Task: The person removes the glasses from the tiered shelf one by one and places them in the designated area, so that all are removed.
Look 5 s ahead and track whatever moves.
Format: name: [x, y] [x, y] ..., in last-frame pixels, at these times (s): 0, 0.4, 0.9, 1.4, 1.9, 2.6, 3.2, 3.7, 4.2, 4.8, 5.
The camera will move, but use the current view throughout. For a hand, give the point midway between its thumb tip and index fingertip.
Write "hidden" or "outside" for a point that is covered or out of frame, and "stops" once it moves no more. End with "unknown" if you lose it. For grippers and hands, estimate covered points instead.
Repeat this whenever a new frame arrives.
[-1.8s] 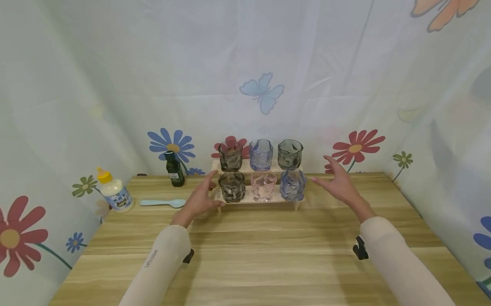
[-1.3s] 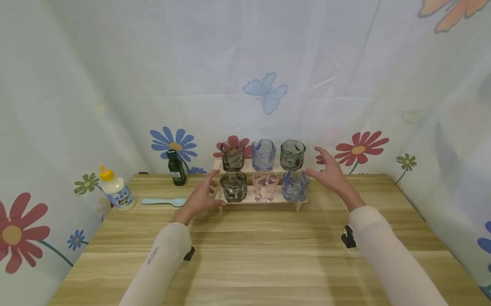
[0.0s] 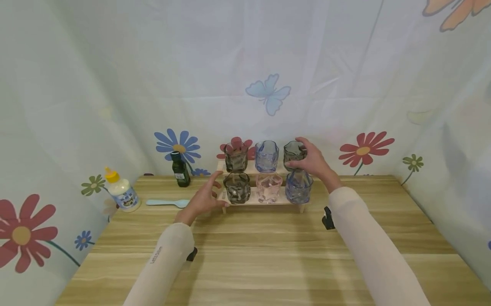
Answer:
smoky green faceted glass: [295, 156] [294, 155] [294, 155] [294, 155] [295, 154] [300, 151] [310, 155] [317, 160] [322, 165] [329, 172] [330, 175]
right hand: [286, 150] [284, 151] [284, 151] [284, 151] [284, 149] [289, 146] [299, 149] [305, 155] [309, 160] [315, 167] [316, 170]

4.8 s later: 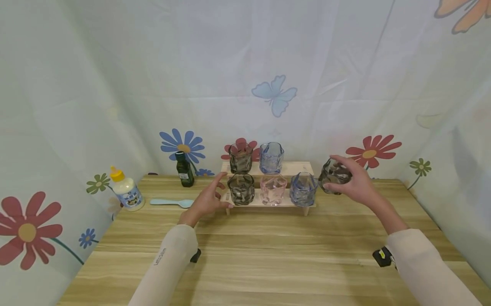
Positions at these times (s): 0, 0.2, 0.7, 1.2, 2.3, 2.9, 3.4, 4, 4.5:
smoky green faceted glass: [335, 175] [336, 178] [338, 187] [338, 196] [335, 209] [333, 214] [333, 217] [338, 218] [338, 218]
right hand: [320, 170] [322, 172] [324, 180] [324, 190] [321, 202] [318, 208] [319, 210] [322, 211] [324, 212]

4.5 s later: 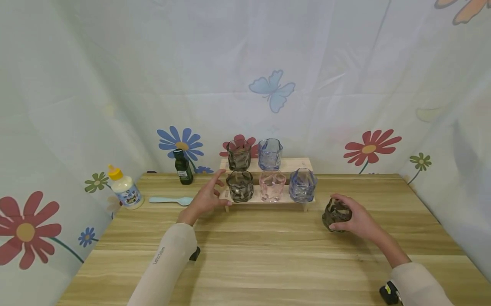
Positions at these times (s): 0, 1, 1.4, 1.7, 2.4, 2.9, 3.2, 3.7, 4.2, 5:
right hand: [323, 208] [323, 191] [315, 177] [309, 168] [293, 155] [285, 151] [279, 151] [268, 150] [263, 149] [259, 148]

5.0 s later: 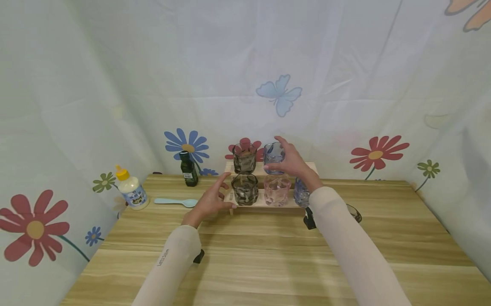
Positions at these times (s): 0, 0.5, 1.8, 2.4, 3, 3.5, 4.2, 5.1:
pale blue faceted glass: [275, 158] [274, 158] [275, 159] [275, 159] [275, 158] [275, 158] [277, 153] [295, 156]
right hand: [265, 151] [264, 151] [264, 152] [264, 153] [263, 153] [262, 153] [265, 148] [284, 151]

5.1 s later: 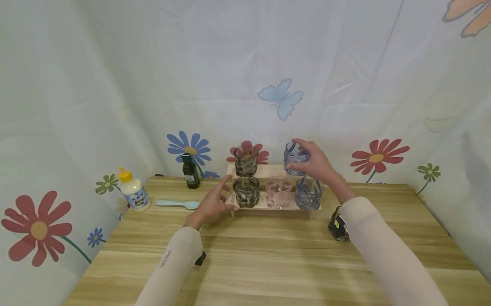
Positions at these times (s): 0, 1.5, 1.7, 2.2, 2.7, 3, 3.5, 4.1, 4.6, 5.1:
pale blue faceted glass: [296, 158] [337, 173] [342, 175] [354, 183] [368, 190] [374, 196] [377, 201] [379, 212] [379, 217] [380, 221]
right hand: [285, 153] [324, 166] [328, 169] [340, 175] [354, 181] [361, 187] [364, 193] [364, 202] [364, 209] [364, 213]

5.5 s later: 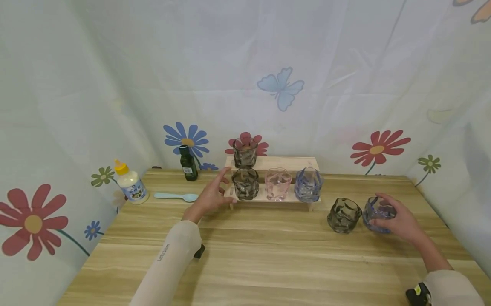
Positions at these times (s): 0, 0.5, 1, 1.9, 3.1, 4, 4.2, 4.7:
right hand: [364, 206] [366, 207] [366, 206] [366, 184] [311, 156] unknown

